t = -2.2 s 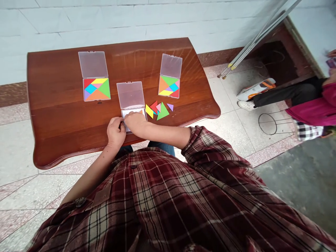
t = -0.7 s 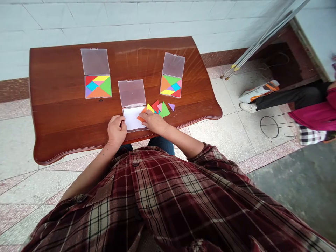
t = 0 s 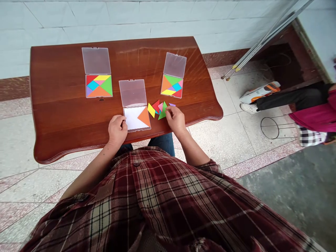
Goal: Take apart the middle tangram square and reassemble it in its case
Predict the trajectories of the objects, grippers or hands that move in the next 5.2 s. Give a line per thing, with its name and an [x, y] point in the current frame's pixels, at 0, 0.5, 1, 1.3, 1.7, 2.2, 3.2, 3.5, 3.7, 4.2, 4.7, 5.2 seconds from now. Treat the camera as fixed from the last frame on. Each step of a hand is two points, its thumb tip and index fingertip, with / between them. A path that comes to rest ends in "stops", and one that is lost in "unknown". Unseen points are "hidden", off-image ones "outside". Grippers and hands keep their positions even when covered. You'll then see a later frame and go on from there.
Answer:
large green tangram triangle: [163, 111] [163, 111] [163, 111] [165, 111] [165, 110] [167, 113] [172, 113] [173, 112] [173, 114] [173, 115] [173, 116] [178, 113]
right hand: [166, 112]/[164, 112] [168, 114]/[167, 115] [172, 111]/[170, 112] [165, 113]/[168, 107] [160, 118]/[167, 106] [166, 118]/[169, 111] [172, 118]/[173, 113] [174, 117]/[174, 110] [175, 119]/[174, 112] [174, 121]/[175, 112] [174, 121]/[175, 113] [177, 118]/[178, 111]

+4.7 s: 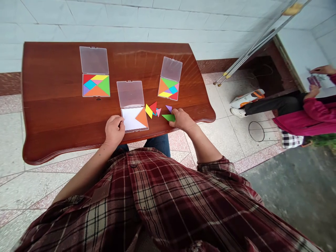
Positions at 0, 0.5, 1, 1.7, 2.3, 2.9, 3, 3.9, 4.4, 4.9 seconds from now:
large green tangram triangle: [169, 118] [174, 115] [134, 123] [131, 127] [138, 117] [134, 126] [134, 126] [133, 127] [138, 125] [136, 125]
right hand: [170, 123]/[171, 115] [174, 120]/[174, 113] [140, 127]/[134, 121] [138, 127]/[131, 123] [144, 122]/[135, 113] [140, 129]/[130, 121] [140, 129]/[130, 121] [136, 129]/[130, 127] [143, 116]/[137, 115] [146, 125]/[141, 125]

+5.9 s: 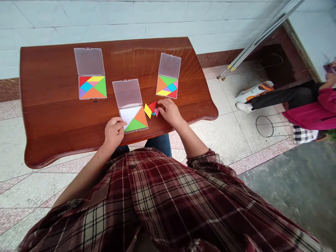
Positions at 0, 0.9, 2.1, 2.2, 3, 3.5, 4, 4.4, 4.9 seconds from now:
red tangram triangle: [153, 106] [155, 106] [155, 108] [154, 106] [156, 106] [157, 105] [132, 115] [125, 113] [125, 116]
right hand: [159, 109]/[156, 104] [154, 109]/[152, 106] [158, 107]/[154, 102] [156, 109]/[153, 104] [157, 109]/[155, 106] [160, 106]/[155, 105] [137, 116]/[133, 113] [130, 109]/[126, 111] [129, 111]/[124, 111]

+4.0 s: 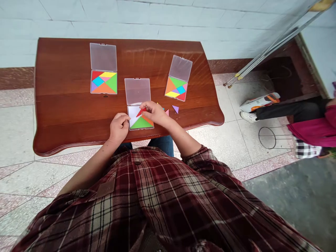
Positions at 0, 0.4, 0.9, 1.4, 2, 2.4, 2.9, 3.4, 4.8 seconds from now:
red tangram triangle: [141, 112] [134, 109] [133, 113] [132, 111] stops
yellow tangram parallelogram: [159, 110] [159, 110] [159, 110] [159, 110] [159, 110] [159, 110] [161, 108] [159, 108] [150, 111]
right hand: [145, 113]/[141, 110] [139, 107]/[134, 108] [137, 108]/[132, 108] [135, 113]/[133, 110] [141, 106]/[136, 104] [180, 105]/[177, 104] [160, 114]/[160, 109] [160, 113]/[160, 106] [155, 116]/[152, 112]

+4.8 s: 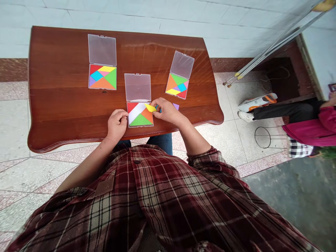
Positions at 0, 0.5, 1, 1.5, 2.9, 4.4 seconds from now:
yellow tangram parallelogram: [150, 108] [147, 106] [143, 107] [141, 107] [138, 110] [138, 108]
right hand: [154, 113]/[152, 110] [152, 109]/[149, 105] [148, 108]/[142, 107] [147, 106]/[141, 106] [143, 112]/[142, 111] [141, 109]/[139, 106]

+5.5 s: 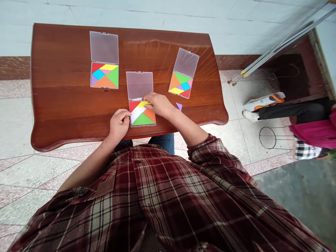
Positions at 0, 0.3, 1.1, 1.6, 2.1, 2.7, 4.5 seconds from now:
blue tangram square: hidden [162, 107] [162, 106] [163, 105] [139, 111] stops
right hand: [147, 105]/[144, 102] [174, 101]/[170, 98] [161, 110]/[162, 104] [163, 109]/[163, 102] [143, 115]/[137, 110] [142, 106]/[138, 105] [141, 109]/[138, 111]

